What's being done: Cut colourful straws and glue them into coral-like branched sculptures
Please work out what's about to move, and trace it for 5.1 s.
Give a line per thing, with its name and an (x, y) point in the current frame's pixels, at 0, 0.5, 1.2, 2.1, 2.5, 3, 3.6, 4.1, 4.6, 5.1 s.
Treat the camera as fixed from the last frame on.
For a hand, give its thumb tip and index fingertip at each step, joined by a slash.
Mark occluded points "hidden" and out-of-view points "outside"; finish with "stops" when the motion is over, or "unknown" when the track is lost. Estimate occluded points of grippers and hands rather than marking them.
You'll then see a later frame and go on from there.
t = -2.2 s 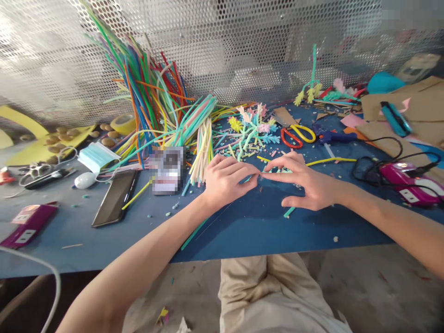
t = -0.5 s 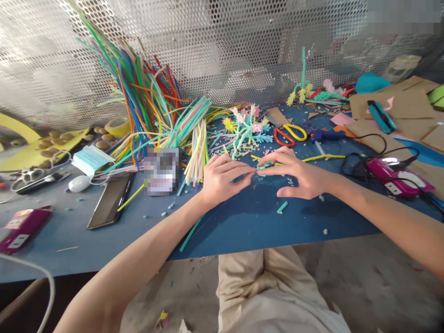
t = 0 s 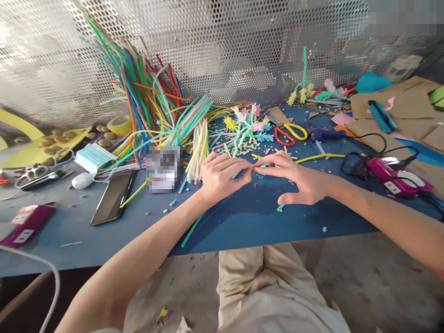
red and yellow scissors: (285, 131) (285, 131) (285, 131) (285, 131) (285, 131) (286, 132) (297, 117) (277, 156) (269, 164) (281, 115)
light green branched sprig: (266, 166) (271, 172) (275, 169) stops
short teal pipe cleaner piece: (280, 207) (280, 207) (280, 207) (280, 207) (278, 195) (276, 178) (253, 152) (237, 142) (245, 151) hidden
left hand: (250, 168)/(252, 167) (250, 168)/(251, 169) (259, 183)/(258, 181) (268, 179)/(262, 177) (287, 202)/(281, 197) (279, 184)/(274, 181) (254, 157)/(251, 161) (236, 146)/(238, 150) (243, 152)/(243, 158) (252, 153)/(250, 159)
right hand: (277, 207)/(254, 172) (272, 192)/(256, 171) (311, 132)/(304, 138) (322, 139)/(321, 128) (324, 137)/(323, 128) (296, 133)/(299, 128) (294, 128)/(307, 127) (272, 172)/(290, 162) (262, 183)/(282, 174) (276, 124)/(290, 129)

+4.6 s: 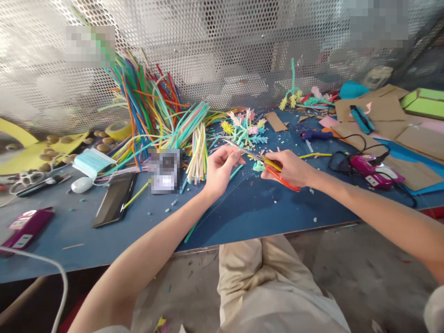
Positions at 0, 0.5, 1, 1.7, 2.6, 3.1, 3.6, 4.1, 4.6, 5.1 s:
red and yellow scissors: (264, 162) (273, 119) (275, 122) (281, 129) stops
light green branched sprig: (271, 167) (271, 167) (271, 167) (269, 167) (270, 152) (292, 197) (244, 152) (249, 155) (251, 159) (252, 160)
short teal pipe cleaner piece: (242, 151) hidden hidden hidden hidden hidden hidden (263, 175) stops
left hand: (240, 151)/(240, 157) (248, 152)/(246, 158) (250, 162)/(250, 162) (254, 171)/(252, 169) (248, 156)/(251, 155) (264, 189)/(265, 190) (228, 155)/(230, 154) (231, 159)/(234, 157) (235, 164)/(238, 161) (238, 166)/(240, 162)
right hand: (258, 179)/(276, 171) (269, 127)/(281, 131) (260, 145)/(260, 146) (276, 141)/(278, 145) (285, 161)/(281, 166) (276, 158)/(277, 161) (269, 162)/(268, 166) (274, 161)/(269, 164) (264, 159)/(260, 159) (265, 157)/(262, 158)

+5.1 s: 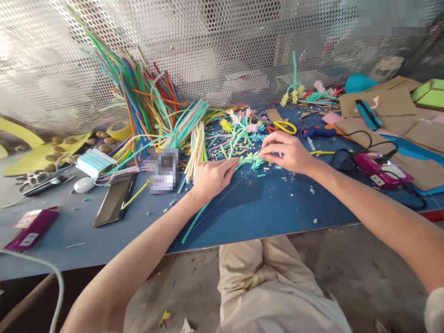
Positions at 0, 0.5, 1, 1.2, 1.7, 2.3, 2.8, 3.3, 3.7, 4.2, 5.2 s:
dark blue glue gun: (318, 132) (318, 132) (310, 132) (315, 114) (284, 124) (281, 141) (291, 135) (300, 130) (297, 135) (298, 139) hidden
right hand: (263, 157)/(260, 158) (314, 133)/(310, 124) (311, 137)/(311, 129) (316, 124)/(322, 112) (272, 149)/(276, 138) (267, 158)/(275, 151) (275, 153)/(280, 149) (301, 153)/(305, 143) (301, 162)/(296, 141) (298, 164)/(298, 152) (322, 116)/(307, 138)

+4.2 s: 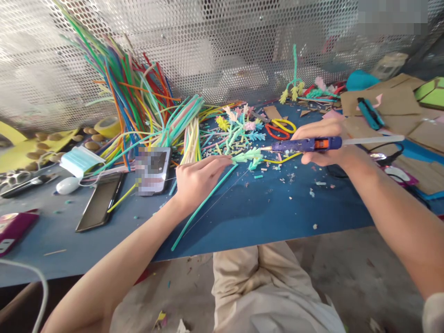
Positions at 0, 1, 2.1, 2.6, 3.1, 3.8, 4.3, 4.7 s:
dark blue glue gun: (307, 145) (325, 115) hidden (298, 151) (287, 160) (281, 164) (281, 164) (313, 118)
light green branched sprig: (247, 155) (249, 166) (244, 150) (240, 151) stops
teal branched sprig: (255, 164) hidden (242, 159) (242, 169) (246, 176) (249, 179) (248, 180) (249, 175)
left hand: (223, 165)/(231, 164) (233, 172)/(232, 171) (237, 168)/(236, 169) (229, 178)/(230, 178) (235, 187)/(229, 192) (235, 189)/(235, 188) (235, 190)/(235, 189) (236, 185)/(230, 190)
right hand: (299, 168)/(298, 154) (327, 115)/(308, 138) unknown

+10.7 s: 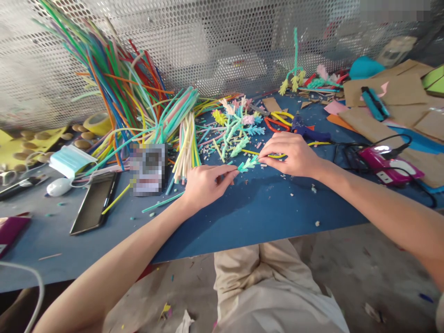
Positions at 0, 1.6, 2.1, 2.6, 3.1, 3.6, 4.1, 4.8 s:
red and yellow scissors: (276, 120) (276, 120) (278, 120) (274, 87) outside (297, 116) (271, 130) (265, 131)
dark blue glue gun: (309, 133) (317, 112) hidden hidden hidden (341, 114) stops
teal branched sprig: (248, 164) (250, 158) (248, 154) (242, 152) (240, 150) (236, 146) (233, 147) (232, 149)
left hand: (236, 173)/(236, 171) (238, 169)/(238, 169) (243, 166)/(239, 169) (238, 165)/(235, 170) (237, 164)/(234, 170) (225, 154)/(224, 158) (223, 155)/(221, 157) (224, 159)/(224, 159)
right hand: (262, 161)/(261, 162) (328, 106)/(333, 99) (279, 122)/(287, 119) unknown

